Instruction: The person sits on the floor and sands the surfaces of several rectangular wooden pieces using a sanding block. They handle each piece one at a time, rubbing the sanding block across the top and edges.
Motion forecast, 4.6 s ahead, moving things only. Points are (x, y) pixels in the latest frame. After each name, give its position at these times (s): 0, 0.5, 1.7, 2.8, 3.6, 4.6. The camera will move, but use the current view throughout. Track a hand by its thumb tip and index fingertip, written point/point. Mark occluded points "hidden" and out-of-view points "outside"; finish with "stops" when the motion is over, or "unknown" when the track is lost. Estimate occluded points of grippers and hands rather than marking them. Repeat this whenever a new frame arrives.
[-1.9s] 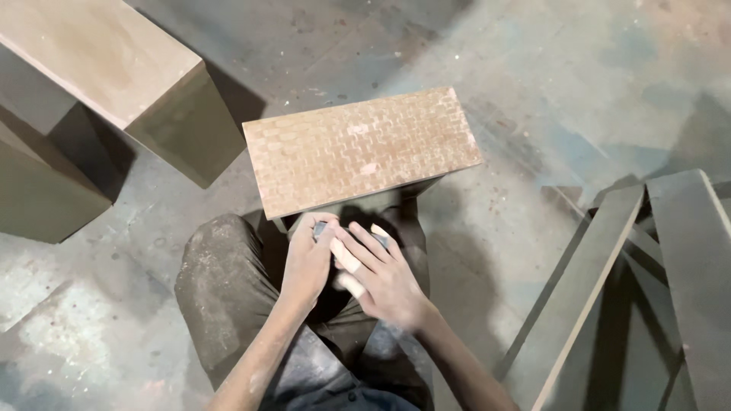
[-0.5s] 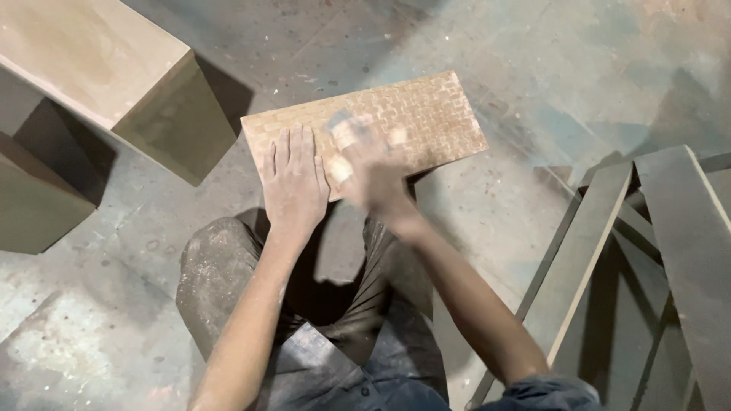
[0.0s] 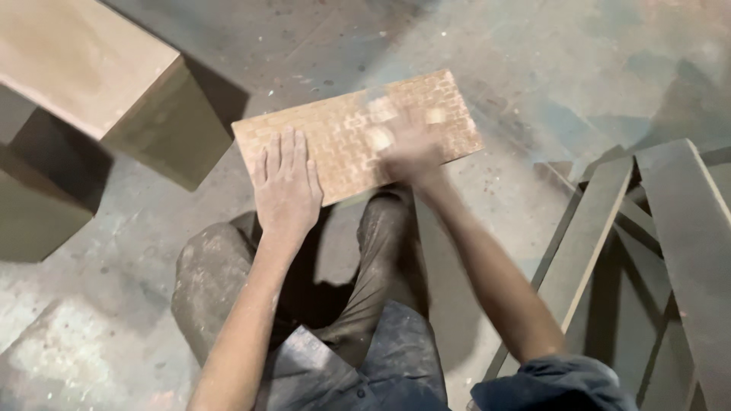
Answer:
wooden box with woven-pattern top: (359, 137) (356, 133) (359, 128) (359, 127) (360, 128) (343, 155)
blue-gray sanding pad: (383, 100) (438, 77) (449, 79) (453, 96) (407, 84) (354, 262)
left hand: (311, 165)/(296, 133) (313, 162)/(297, 131) (317, 155)/(299, 121) (320, 159)/(299, 126) (320, 159)/(299, 126) (332, 249)/(328, 243)
right hand: (386, 138)/(385, 110) (408, 114)/(424, 84) (421, 91)/(444, 66) (412, 114)/(447, 88) (385, 109)/(400, 77) (359, 274)/(348, 241)

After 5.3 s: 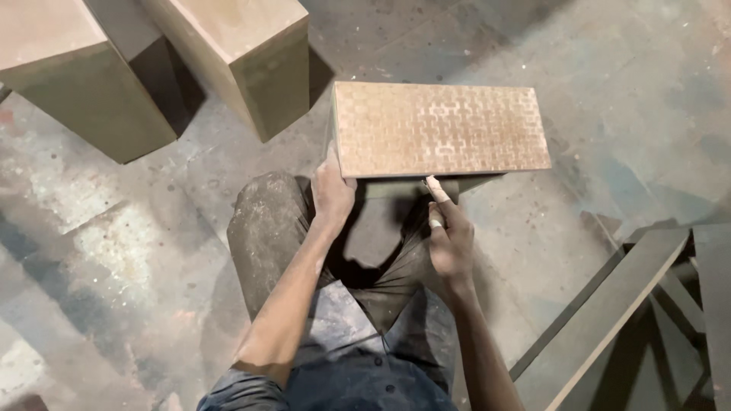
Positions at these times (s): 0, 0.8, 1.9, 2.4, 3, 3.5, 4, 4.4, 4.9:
wooden box with woven-pattern top: (440, 129) (456, 142) (455, 143) (456, 154) (452, 156) (447, 155) (446, 150) (461, 144) (461, 135)
blue-gray sanding pad: (432, 190) (389, 226) (405, 216) (396, 208) (398, 213) (396, 210) (382, 171) (386, 185) (375, 173)
left hand: (349, 170)/(333, 144) (373, 143)/(377, 135) (401, 215)/(403, 193) (384, 225)/(410, 198) (381, 227)/(411, 199) (381, 220)/(408, 192) (372, 194)/(397, 169) (371, 195)/(393, 166) (366, 188)/(385, 157)
right hand: (435, 217)/(432, 181) (395, 249)/(385, 211) (408, 231)/(415, 206) (447, 146)/(456, 135) (445, 149)/(449, 141) (446, 153)/(450, 138) (444, 148)/(451, 133) (434, 144)/(453, 124) (432, 147)/(450, 129)

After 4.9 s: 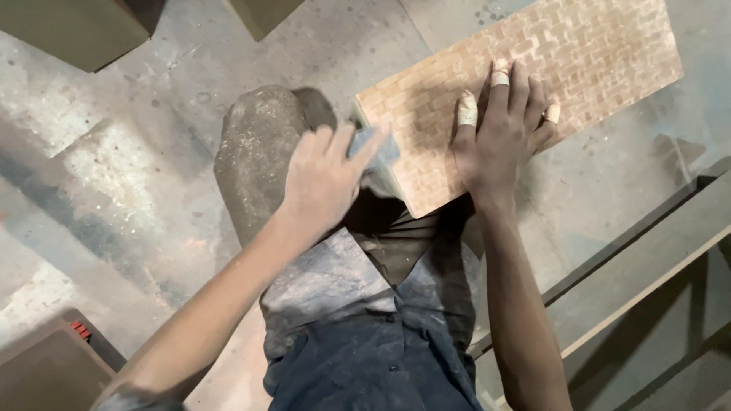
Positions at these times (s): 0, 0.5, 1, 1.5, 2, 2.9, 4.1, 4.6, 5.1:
wooden box with woven-pattern top: (516, 87) (522, 89) (524, 86) (527, 85) (519, 88) (516, 105) (506, 91) stops
blue-gray sanding pad: (373, 148) (366, 144) (359, 119) (356, 124) (329, 158) (451, 187) (449, 138) (428, 137) (460, 94)
left hand: (360, 168)/(388, 127) (357, 163)/(383, 124) (349, 149)/(367, 104) (340, 151)/(366, 99) (334, 174)/(334, 153) (395, 182)/(387, 165) (354, 83)/(348, 101) stops
right hand: (466, 101)/(501, 67) (468, 99)/(504, 63) (466, 100)/(503, 64) (466, 101)/(506, 63) (463, 101)/(502, 64) (472, 174)/(452, 152) (421, 167)/(398, 146) (411, 164)/(399, 156) (408, 156)/(398, 130)

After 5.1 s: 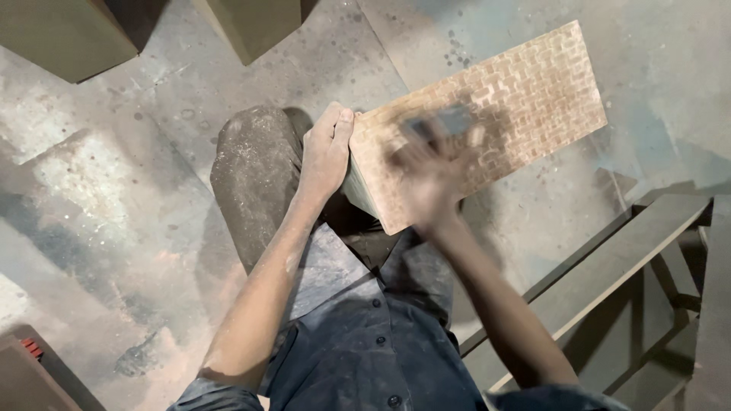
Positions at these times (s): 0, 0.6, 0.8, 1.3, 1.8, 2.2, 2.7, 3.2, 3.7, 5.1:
wooden box with woven-pattern top: (475, 126) (480, 128) (483, 123) (484, 127) (487, 122) (486, 128) (474, 127) (474, 127) (485, 125) (488, 116)
blue-gray sanding pad: (440, 123) (433, 116) (436, 100) (436, 115) (462, 100) (472, 114) (425, 202) (450, 163) (422, 181) (435, 185)
left hand: (347, 113)/(346, 127) (339, 126)/(362, 124) (329, 123)/(363, 120) (347, 128)/(365, 122) (358, 129)/(361, 127) (362, 129)/(357, 120) (406, 183)/(401, 177) (371, 166)/(361, 146) (376, 199)/(387, 167) (399, 238)/(404, 213)
right hand: (395, 174)/(388, 151) (382, 178)/(396, 131) (420, 159)/(417, 121) (430, 151)/(430, 108) (436, 173)/(431, 129) (480, 140)/(426, 121) (439, 173)/(431, 147) (451, 201)/(437, 161) (418, 200)/(417, 161) (413, 203)/(414, 167)

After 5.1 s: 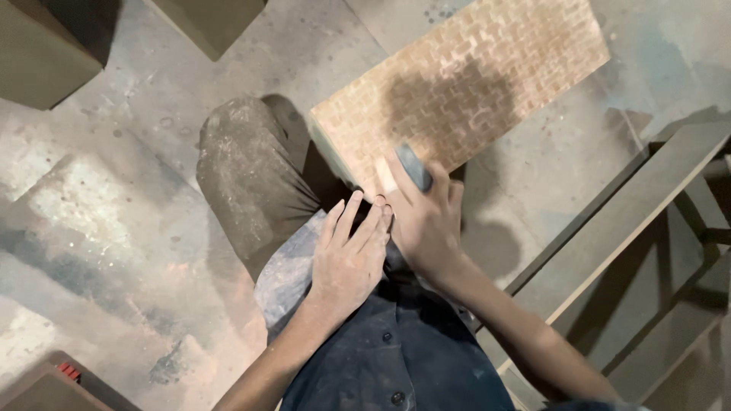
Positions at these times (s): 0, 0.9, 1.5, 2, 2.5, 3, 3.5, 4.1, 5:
wooden box with woven-pattern top: (459, 82) (453, 71) (461, 88) (462, 83) (450, 80) (453, 87) (446, 92) (439, 99) (441, 96)
blue-gray sanding pad: (412, 168) (441, 132) (467, 168) (404, 212) (399, 177) (488, 149) (444, 182) (459, 155) (454, 128)
left hand: (381, 230)/(382, 204) (382, 230)/(383, 205) (375, 226)/(378, 197) (348, 199)/(347, 168) (345, 195)/(350, 172) (394, 223)/(383, 179) (403, 230)/(401, 192) (401, 213)/(414, 179) (399, 211)/(413, 188)
right hand: (391, 191)/(386, 151) (422, 185)/(412, 179) (437, 212)/(421, 180) (399, 238)/(389, 219) (395, 225)/(376, 187) (456, 184)/(440, 147) (457, 196)/(437, 170) (448, 183)/(432, 161) (435, 152)/(422, 128)

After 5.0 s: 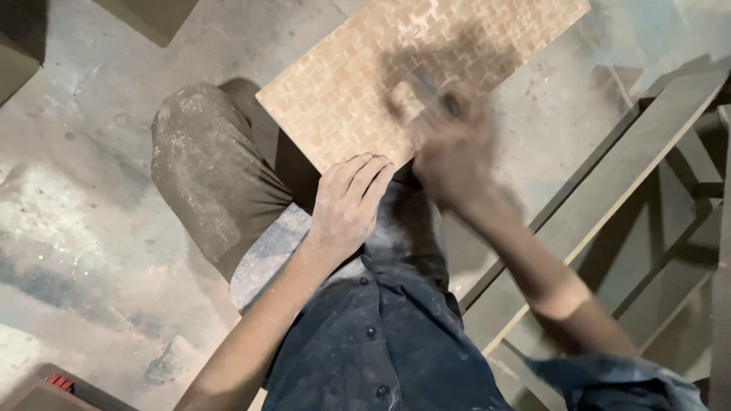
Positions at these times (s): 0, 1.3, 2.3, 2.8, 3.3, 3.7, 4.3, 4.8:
wooden box with woven-pattern top: (409, 62) (422, 56) (438, 61) (440, 66) (445, 60) (447, 56) (444, 58) (442, 66)
blue-gray sanding pad: (429, 96) outside (327, 41) (341, 51) (297, 84) outside (371, 36) (342, 34)
left hand: (379, 191)/(390, 166) (381, 199)/(394, 171) (337, 57)/(301, 55) (368, 44)/(328, 34) (297, 103)/(263, 90) (387, 17)/outside (354, 50)/(360, 27) (351, 55)/(352, 6)
right hand: (411, 125)/(395, 99) (392, 48)/(384, 39) (469, 66)/(493, 36) (462, 66)/(485, 38) (460, 68)/(483, 41) stops

